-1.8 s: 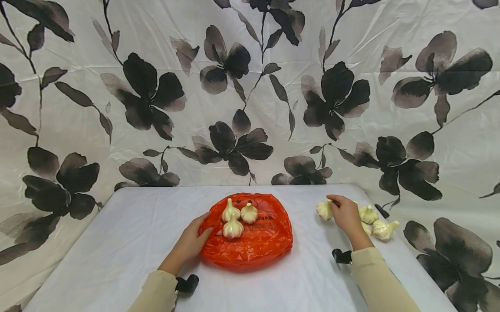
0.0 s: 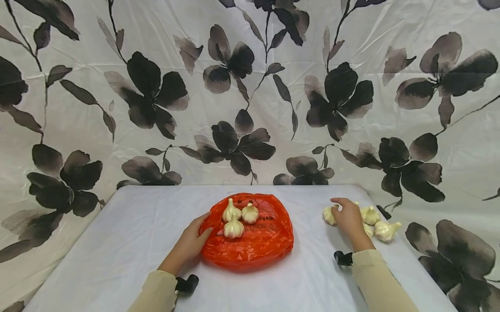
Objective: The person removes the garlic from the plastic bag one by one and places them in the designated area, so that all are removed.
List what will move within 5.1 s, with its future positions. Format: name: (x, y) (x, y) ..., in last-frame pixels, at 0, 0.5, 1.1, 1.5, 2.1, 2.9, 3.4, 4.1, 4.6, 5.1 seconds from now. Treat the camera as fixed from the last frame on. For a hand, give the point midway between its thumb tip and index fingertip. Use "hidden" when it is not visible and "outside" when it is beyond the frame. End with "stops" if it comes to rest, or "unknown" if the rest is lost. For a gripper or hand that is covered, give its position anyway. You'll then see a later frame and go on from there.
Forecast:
right hand: (324, 202) (314, 197) (299, 198) (287, 194) (271, 189) (251, 193) (244, 198) (240, 206) (242, 203) (246, 199)

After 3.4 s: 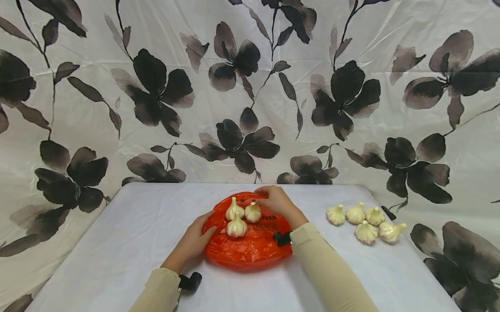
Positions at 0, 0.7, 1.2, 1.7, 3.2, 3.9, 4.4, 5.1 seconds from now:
white garlic bulb: (253, 212) (253, 212) (254, 213) (258, 211) (300, 207) (323, 214) (332, 219) (341, 229)
right hand: (248, 196) (244, 205) (246, 202) (250, 198) (297, 193) (319, 200) (327, 206) (336, 215)

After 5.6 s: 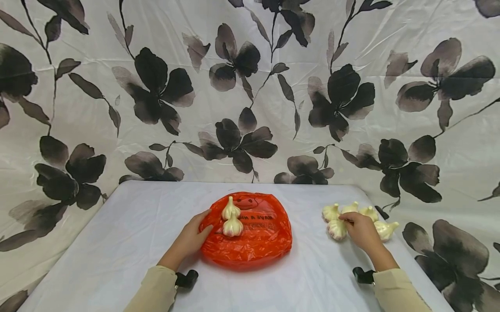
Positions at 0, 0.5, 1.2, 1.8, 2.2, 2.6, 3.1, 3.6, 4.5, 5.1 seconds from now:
right hand: (334, 219) (335, 220) (323, 219) (304, 213) (291, 211) (280, 206) (268, 201) (256, 198) (235, 201) (223, 212)

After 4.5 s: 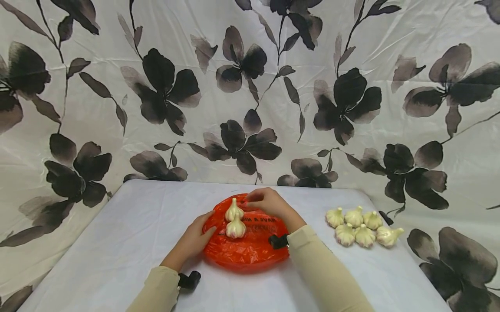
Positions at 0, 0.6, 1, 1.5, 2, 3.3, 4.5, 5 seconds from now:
large purple-tinged garlic bulb: (236, 229) (236, 229) (236, 231) (241, 229) (256, 226) (301, 226) (345, 242) (363, 248)
right hand: (239, 202) (227, 213) (228, 218) (237, 216) (252, 214) (299, 214) (339, 230) (357, 236)

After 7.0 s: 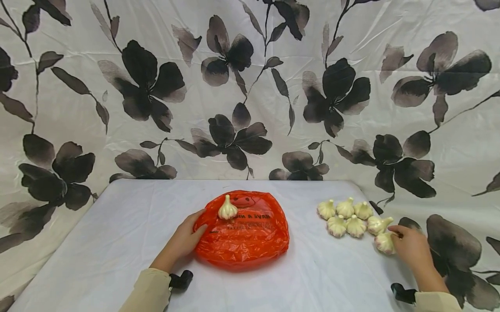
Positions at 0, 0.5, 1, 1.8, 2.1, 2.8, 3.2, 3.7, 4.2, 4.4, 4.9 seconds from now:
right hand: (384, 230) (382, 228) (372, 222) (341, 205) (329, 199) (307, 189) (291, 186) (273, 186) (255, 186) (249, 187) (235, 190)

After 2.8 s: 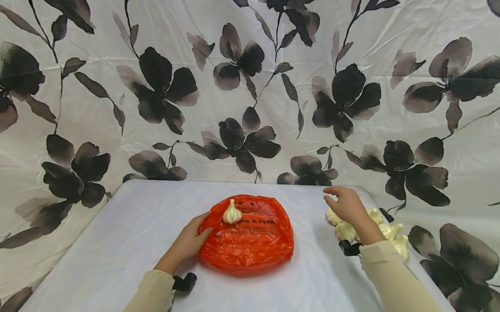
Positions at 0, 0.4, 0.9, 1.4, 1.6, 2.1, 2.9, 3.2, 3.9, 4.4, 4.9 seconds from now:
long-stemmed white garlic bulb: (232, 214) (232, 214) (232, 214) (232, 214) (232, 214) (232, 214) (232, 214) (231, 216) (232, 220) (236, 218) (242, 219)
right hand: (315, 193) (299, 190) (281, 189) (264, 189) (257, 190) (243, 193) (226, 199) (222, 202) (223, 209) (227, 208) (234, 208)

